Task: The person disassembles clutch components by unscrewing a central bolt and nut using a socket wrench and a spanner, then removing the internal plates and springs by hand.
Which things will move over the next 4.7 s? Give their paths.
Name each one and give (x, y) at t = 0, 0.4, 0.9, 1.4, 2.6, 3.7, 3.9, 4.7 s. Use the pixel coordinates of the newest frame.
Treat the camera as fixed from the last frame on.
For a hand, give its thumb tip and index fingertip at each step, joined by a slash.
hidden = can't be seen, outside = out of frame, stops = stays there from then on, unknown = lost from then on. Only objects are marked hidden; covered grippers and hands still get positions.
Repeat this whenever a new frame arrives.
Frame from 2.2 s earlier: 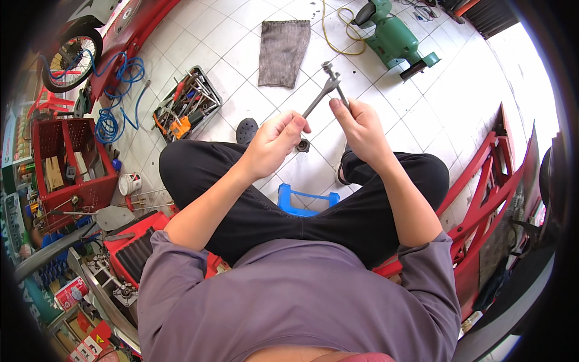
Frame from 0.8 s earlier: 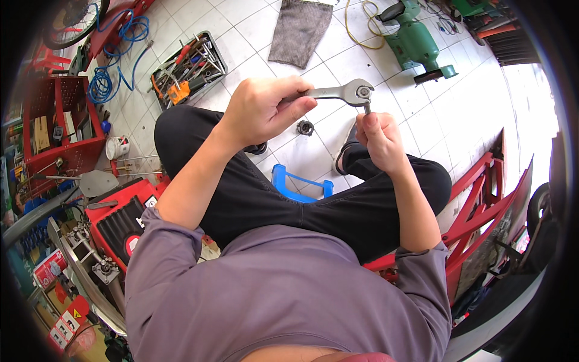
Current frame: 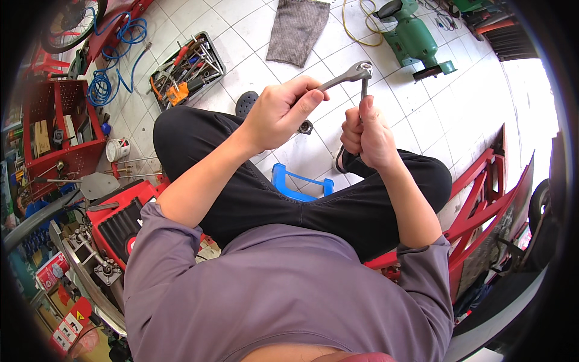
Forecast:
silver combination spanner: (324, 86) (319, 79) (315, 82) (302, 85) (300, 85) (299, 85) (298, 78) (295, 86)
long steel bolt: (364, 98) (354, 97) (358, 105) (381, 106) (380, 114) (382, 111) (362, 107) (350, 98)
left hand: (319, 94)/(323, 99) (316, 87)/(323, 96) (314, 87)/(324, 98) (310, 84)/(317, 93) (324, 93)/(321, 84) (313, 93)/(321, 83) (305, 84)/(315, 81) (286, 80)/(313, 81)
right hand: (370, 92)/(366, 133) (385, 80)/(363, 120) (373, 81)/(351, 109) (384, 80)/(343, 70) (386, 87)/(346, 67) (389, 83)/(350, 63) (373, 84)/(339, 77) (356, 86)/(341, 86)

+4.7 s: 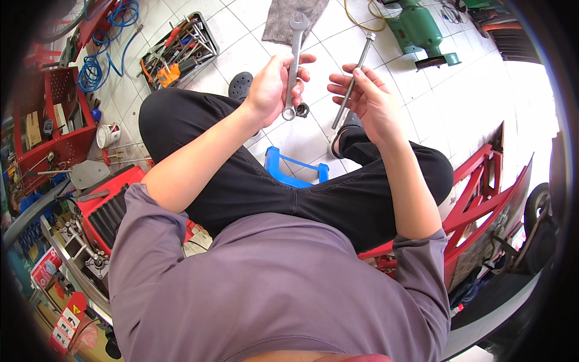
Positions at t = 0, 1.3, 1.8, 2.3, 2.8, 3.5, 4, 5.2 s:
silver combination spanner: (294, 65) (196, 70) (200, 68) stops
long steel bolt: (353, 81) (327, 68) (323, 71) (328, 84) (336, 63) (329, 109) (314, 100) (314, 100)
left hand: (285, 59)/(314, 61) (197, 76)/(198, 69) (211, 64)/(209, 62) (204, 63)/(205, 65) outside (290, 79)/(286, 80) (325, 45)/(331, 47) (286, 88)/(281, 91)
right hand: (360, 69)/(344, 68) (344, 78)/(344, 75) (328, 86)/(330, 85) (325, 86)/(326, 86) (334, 64)/(338, 62) (324, 105)/(331, 106) (344, 43)/(320, 46) (288, 106)/(306, 101)

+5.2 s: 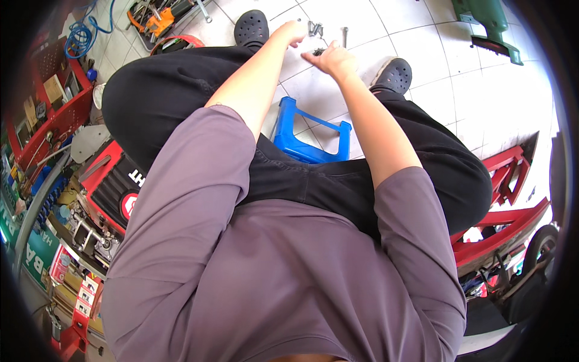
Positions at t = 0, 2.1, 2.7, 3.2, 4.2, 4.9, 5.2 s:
long steel bolt: (345, 45) (345, 45) (345, 45) (359, 59) hidden hidden hidden
flanged metal clutch hub: (319, 53) (306, 13) (306, 14) (304, 17) hidden hidden hidden
left hand: (308, 30)/(303, 33) (317, 11)/(307, 9) (307, 8)/(309, 13) (301, 7)/(305, 17) unknown
right hand: (309, 52)/(333, 48) (404, 8)/(359, 3) (360, 33)/(358, 27) (365, 48)/(365, 46) (427, 18)/(421, 9) (482, 1)/outside outside

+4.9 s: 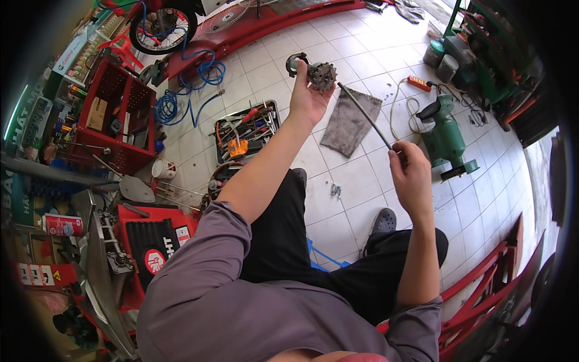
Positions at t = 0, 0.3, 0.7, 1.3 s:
long steel bolt: (368, 119) (364, 120) (369, 127) (361, 134)
flanged metal clutch hub: (311, 71) (316, 73) (319, 74) (320, 79)
left hand: (297, 61)/(316, 69) (305, 63)/(323, 71) (314, 69)/(322, 75) (317, 75)/(321, 79)
right hand: (393, 152)/(396, 150) (388, 155)/(391, 152) (394, 158)/(398, 158) (379, 164)/(376, 168)

